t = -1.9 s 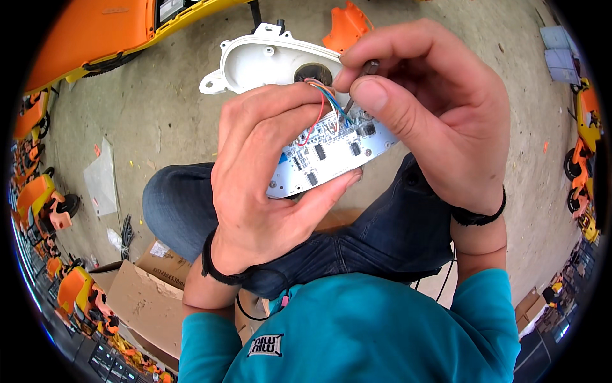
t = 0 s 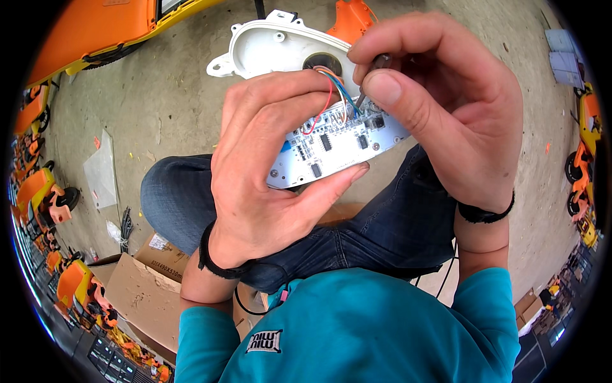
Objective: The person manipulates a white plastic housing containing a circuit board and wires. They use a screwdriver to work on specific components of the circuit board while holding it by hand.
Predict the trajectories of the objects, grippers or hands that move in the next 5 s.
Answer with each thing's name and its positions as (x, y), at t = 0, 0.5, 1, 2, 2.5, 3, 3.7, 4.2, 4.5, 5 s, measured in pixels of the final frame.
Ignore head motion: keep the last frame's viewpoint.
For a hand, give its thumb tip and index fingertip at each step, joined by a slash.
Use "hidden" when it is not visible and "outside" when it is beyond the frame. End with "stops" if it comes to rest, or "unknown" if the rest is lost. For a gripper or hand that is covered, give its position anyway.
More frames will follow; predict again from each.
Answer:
white circuit board with wires: (333, 146) (333, 146) (335, 146) (340, 143) (343, 145) (342, 145) (339, 145) (339, 136) stops
white plastic housing: (287, 56) (288, 55) (291, 53) (291, 52) (295, 54) (294, 53) (297, 64) (289, 55) (287, 51) (285, 47)
metal screwdriver bit: (370, 82) (371, 82) (374, 81) (373, 81) (377, 87) (375, 89) (395, 72) (420, 52) (413, 58) (389, 91)
right hand: (380, 81)/(367, 43) (380, 83)/(367, 45) (382, 83)/(373, 49) (384, 86)/(370, 53) (382, 89)/(367, 63) (380, 90)/(365, 60) (403, 75)/(395, 42) (429, 48)/(415, 9) (422, 57)/(416, 20) (394, 97)/(395, 58)

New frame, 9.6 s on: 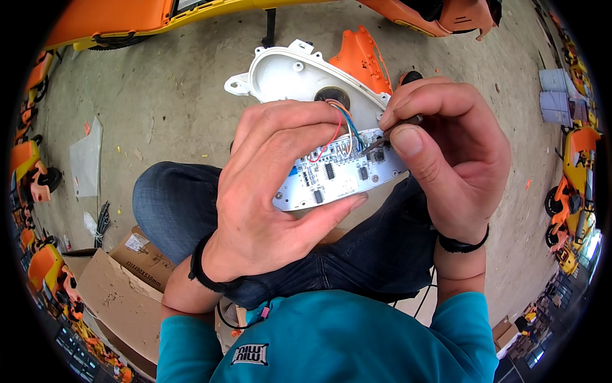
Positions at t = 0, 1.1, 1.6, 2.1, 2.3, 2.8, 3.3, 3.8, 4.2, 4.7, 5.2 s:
metal screwdriver bit: (391, 135) (393, 138) (386, 149) (384, 156) (367, 157) (404, 140) (392, 138) (392, 138) (391, 139) (390, 140) (400, 134)
right hand: (396, 139)/(399, 110) (397, 148)/(413, 118) (398, 164)/(402, 139) (385, 176)/(394, 150) (370, 182)/(379, 150) (399, 155)/(420, 105) (392, 146)/(413, 114) (385, 144)/(410, 115) unknown

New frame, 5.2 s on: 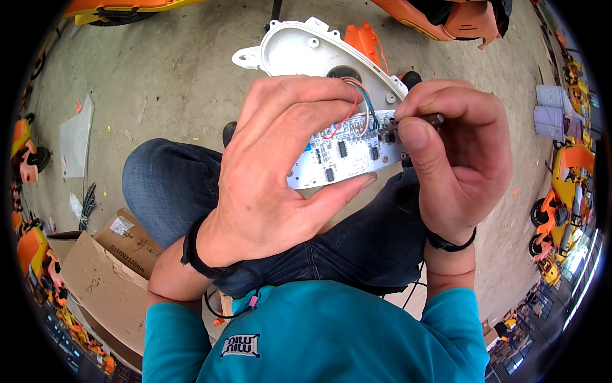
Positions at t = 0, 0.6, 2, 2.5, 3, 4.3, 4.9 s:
white circuit board with wires: (348, 150) (348, 150) (351, 150) (351, 150) (349, 150) (352, 163) (347, 154)
white plastic housing: (319, 57) (320, 58) (322, 58) (323, 58) (320, 61) (319, 76) (314, 66)
metal screwdriver bit: (413, 123) (410, 127) hidden (404, 126) (438, 111) (432, 130) (422, 125)

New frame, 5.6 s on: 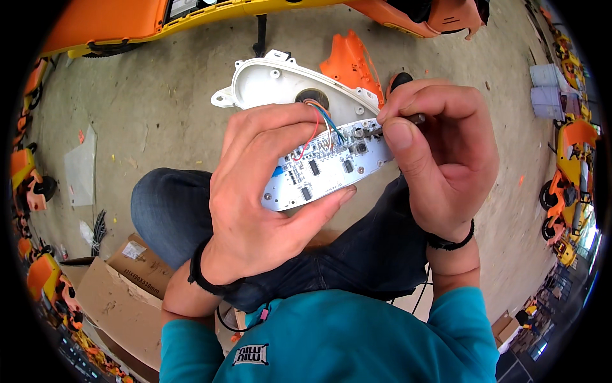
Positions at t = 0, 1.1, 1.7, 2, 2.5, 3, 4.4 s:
metal screwdriver bit: (395, 125) (386, 130) (384, 135) (387, 134) (384, 136) (386, 135) (393, 131)
right hand: (388, 130)/(406, 106) (380, 139)/(397, 113) (381, 141)/(398, 117) (385, 139)/(403, 117) (379, 141)/(398, 117) (382, 140)/(399, 116) (394, 138)/(406, 104)

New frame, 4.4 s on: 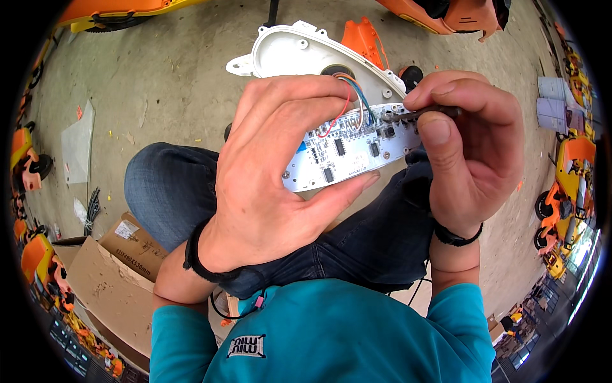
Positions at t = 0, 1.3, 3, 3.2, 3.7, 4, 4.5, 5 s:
white plastic housing: hidden (340, 81) (359, 84) (357, 83) (327, 66) (316, 59) (317, 57) (315, 54)
metal screwdriver bit: (425, 114) (424, 109) (434, 119) (432, 119) (446, 100) (441, 101) (441, 101) (425, 104)
right hand: (425, 122)/(440, 89) (422, 113)/(437, 84) (436, 117)/(443, 94) (435, 120)/(441, 94) (457, 88)/(447, 65) (453, 90)/(442, 62) (451, 88)/(440, 60) (436, 93)/(430, 66)

